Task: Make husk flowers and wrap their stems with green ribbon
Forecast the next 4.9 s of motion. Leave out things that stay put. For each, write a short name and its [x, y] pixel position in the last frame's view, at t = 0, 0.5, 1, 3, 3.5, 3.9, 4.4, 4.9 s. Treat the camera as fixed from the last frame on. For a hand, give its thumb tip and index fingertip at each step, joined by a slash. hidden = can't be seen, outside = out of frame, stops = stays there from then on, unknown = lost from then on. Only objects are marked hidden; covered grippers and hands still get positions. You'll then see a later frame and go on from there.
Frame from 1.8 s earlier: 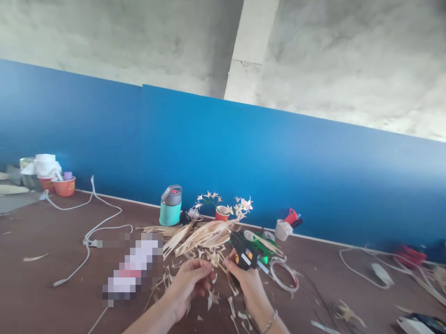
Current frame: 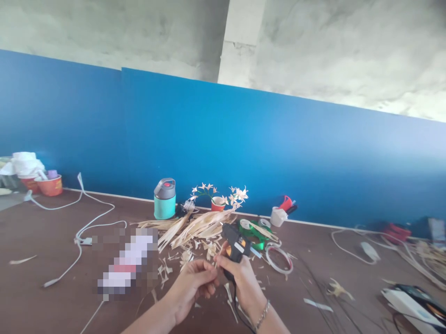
black hot glue gun: [234, 246] [229, 253] [225, 258] stops
thin husk flower stem: [215, 264] [202, 250] stops
left hand: [219, 268]/[213, 276] [205, 249]/[199, 256] [207, 250]/[200, 258] [205, 250]/[202, 256] [202, 255]/[199, 258] stops
right hand: [218, 256]/[222, 255] [218, 258]/[219, 260] [215, 265]/[220, 264] [217, 261]/[221, 265] [217, 264]/[220, 265] [216, 265]/[222, 267] [218, 262]/[221, 263] [218, 264]/[223, 269]

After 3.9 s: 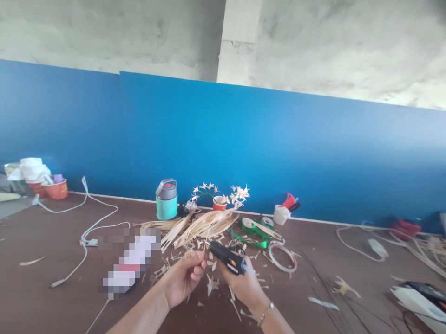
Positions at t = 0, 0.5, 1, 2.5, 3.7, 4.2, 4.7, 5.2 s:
right hand: [219, 264]/[224, 266] [220, 261]/[224, 262] [220, 263]/[225, 268] [256, 249]/[220, 269] stops

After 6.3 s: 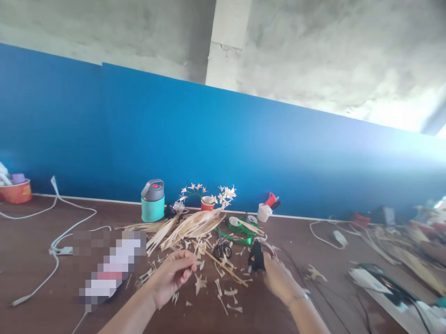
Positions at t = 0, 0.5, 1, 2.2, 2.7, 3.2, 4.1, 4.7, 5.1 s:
black hot glue gun: [256, 257] [262, 266] stops
thin husk flower stem: [196, 260] [191, 252] [192, 249] [197, 258] [198, 258] [198, 259] [197, 258] [197, 261] [199, 257]
small husk petal piece: hidden hidden [200, 263] [202, 248] [202, 249] [202, 248] [201, 248] [199, 251] [201, 247]
left hand: [198, 258]/[192, 265] [192, 251]/[188, 256] [194, 251]/[190, 258] [196, 263]/[192, 265] [198, 264]/[193, 266] [198, 265]/[193, 267] [195, 266]/[192, 270] [196, 267]/[196, 271] [201, 258]/[199, 256]
right hand: [271, 275]/[263, 259] [214, 251]/[211, 254] [207, 264]/[205, 266] [212, 246]/[210, 249] [212, 245]/[210, 249] [213, 245]/[210, 248] [209, 246]/[205, 247] [200, 258]/[201, 264] [202, 249]/[204, 259]

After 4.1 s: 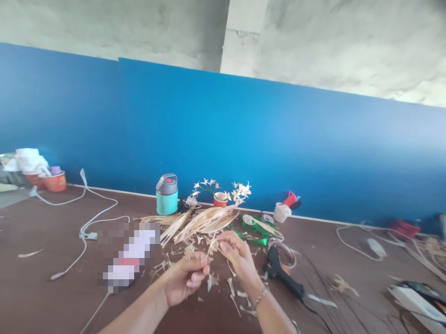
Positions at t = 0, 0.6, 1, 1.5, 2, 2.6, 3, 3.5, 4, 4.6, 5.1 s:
left hand: [207, 262]/[204, 266] [208, 264]/[207, 267] [213, 254]/[210, 252] [207, 257]/[207, 259] [207, 253]/[206, 259] [205, 262]/[208, 266] [206, 263]/[209, 268] [204, 252]/[202, 259] [202, 250]/[201, 255] [206, 250]/[203, 258] [212, 258]/[206, 264]
right hand: [221, 243]/[217, 244] [211, 256]/[213, 261] [214, 245]/[216, 256] [212, 250]/[209, 257] [213, 248]/[211, 248] [217, 247]/[214, 250] [218, 246]/[215, 249] [216, 251]/[213, 256] [210, 262]/[203, 261] [219, 243]/[214, 239] [217, 243]/[217, 241]

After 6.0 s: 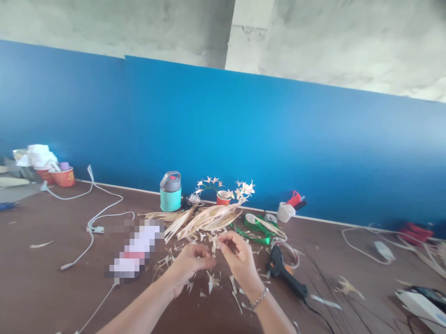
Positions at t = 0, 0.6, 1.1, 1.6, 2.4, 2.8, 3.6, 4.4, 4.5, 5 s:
thin husk flower stem: [214, 256] [214, 256] [214, 257] [214, 256] [211, 250] [212, 254] [211, 246] stops
left hand: [217, 262]/[211, 266] [218, 263]/[211, 266] [218, 263]/[211, 267] [218, 264]/[212, 266] [215, 253]/[211, 257] [216, 259]/[211, 263] [209, 248]/[209, 251] stops
right hand: [221, 243]/[219, 242] [221, 245]/[218, 242] [220, 245]/[218, 242] [220, 246]/[217, 242] [215, 251]/[214, 251] [213, 257]/[214, 260] [217, 249]/[215, 253] [236, 240]/[234, 240] [255, 244]/[253, 242] [294, 279]/[286, 266]

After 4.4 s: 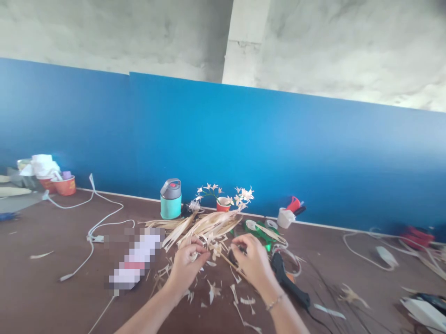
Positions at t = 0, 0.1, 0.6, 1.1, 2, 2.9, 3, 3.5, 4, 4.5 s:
black hot glue gun: [285, 277] [284, 276] [279, 271] [239, 248] [229, 264] stops
right hand: [237, 247]/[235, 247] [256, 251]/[254, 250] [297, 287]/[288, 274] [233, 253]/[233, 254] [225, 266]/[227, 274] [226, 267]/[228, 274] stops

